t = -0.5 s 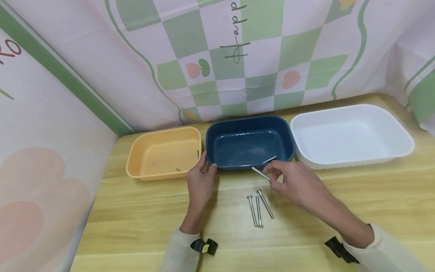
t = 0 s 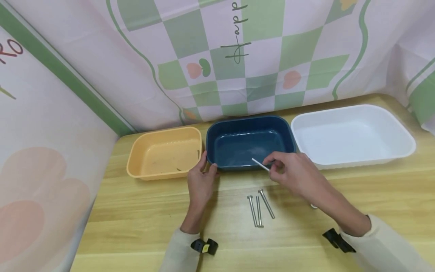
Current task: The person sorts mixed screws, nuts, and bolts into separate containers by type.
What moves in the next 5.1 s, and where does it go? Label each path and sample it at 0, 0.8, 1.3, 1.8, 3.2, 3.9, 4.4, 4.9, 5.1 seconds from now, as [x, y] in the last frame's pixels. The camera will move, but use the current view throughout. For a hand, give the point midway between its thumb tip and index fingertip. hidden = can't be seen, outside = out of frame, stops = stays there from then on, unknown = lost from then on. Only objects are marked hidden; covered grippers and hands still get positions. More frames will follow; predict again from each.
silver bolt: [261, 165] [261, 151] [259, 146] [257, 148] [225, 152] stops
right hand: [277, 168] [277, 155] [274, 150] [274, 151] [267, 154] [266, 158] [268, 165] [269, 178] [269, 179]

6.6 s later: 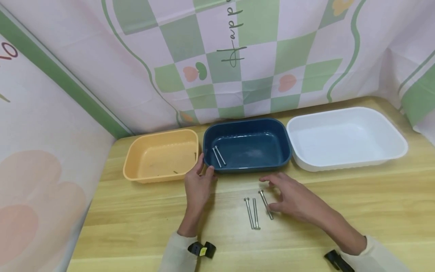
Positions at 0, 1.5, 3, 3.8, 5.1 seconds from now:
silver bolt: [266, 205] [266, 205] [264, 202] [263, 200] [261, 190]
right hand: [271, 194] [275, 202] [272, 202] [272, 200] [267, 189]

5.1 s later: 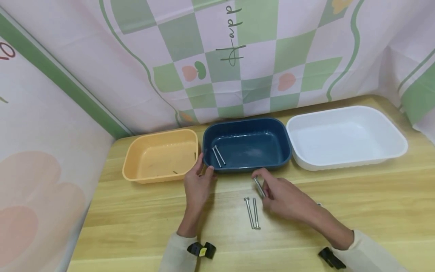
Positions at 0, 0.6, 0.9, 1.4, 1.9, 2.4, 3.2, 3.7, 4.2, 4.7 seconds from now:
silver bolt: [260, 189] [259, 184] [257, 179] [254, 175] [253, 167] [249, 158] [247, 150] [244, 147] [242, 147] [227, 155]
right hand: [267, 188] [264, 181] [263, 174] [260, 168] [259, 160] [256, 152] [254, 143] [253, 141] stops

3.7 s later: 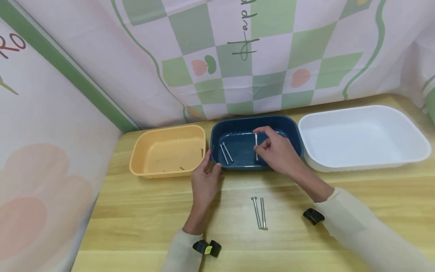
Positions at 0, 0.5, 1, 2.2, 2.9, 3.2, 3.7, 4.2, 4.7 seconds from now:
silver bolt: [256, 147] [254, 146] [237, 155] stops
right hand: [263, 139] [261, 140] [260, 138] [260, 145] [261, 155] [260, 159] [261, 167] [264, 174] [265, 178]

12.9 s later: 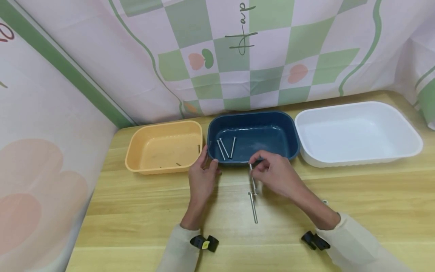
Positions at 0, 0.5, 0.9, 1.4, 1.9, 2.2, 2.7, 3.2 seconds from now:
silver bolt: [253, 179] [251, 174] [251, 171] [249, 162] [250, 158] [250, 153] [251, 148] [249, 146]
right hand: [260, 168] [258, 163] [258, 159] [258, 151] [259, 147] [260, 142] [261, 136] [259, 136]

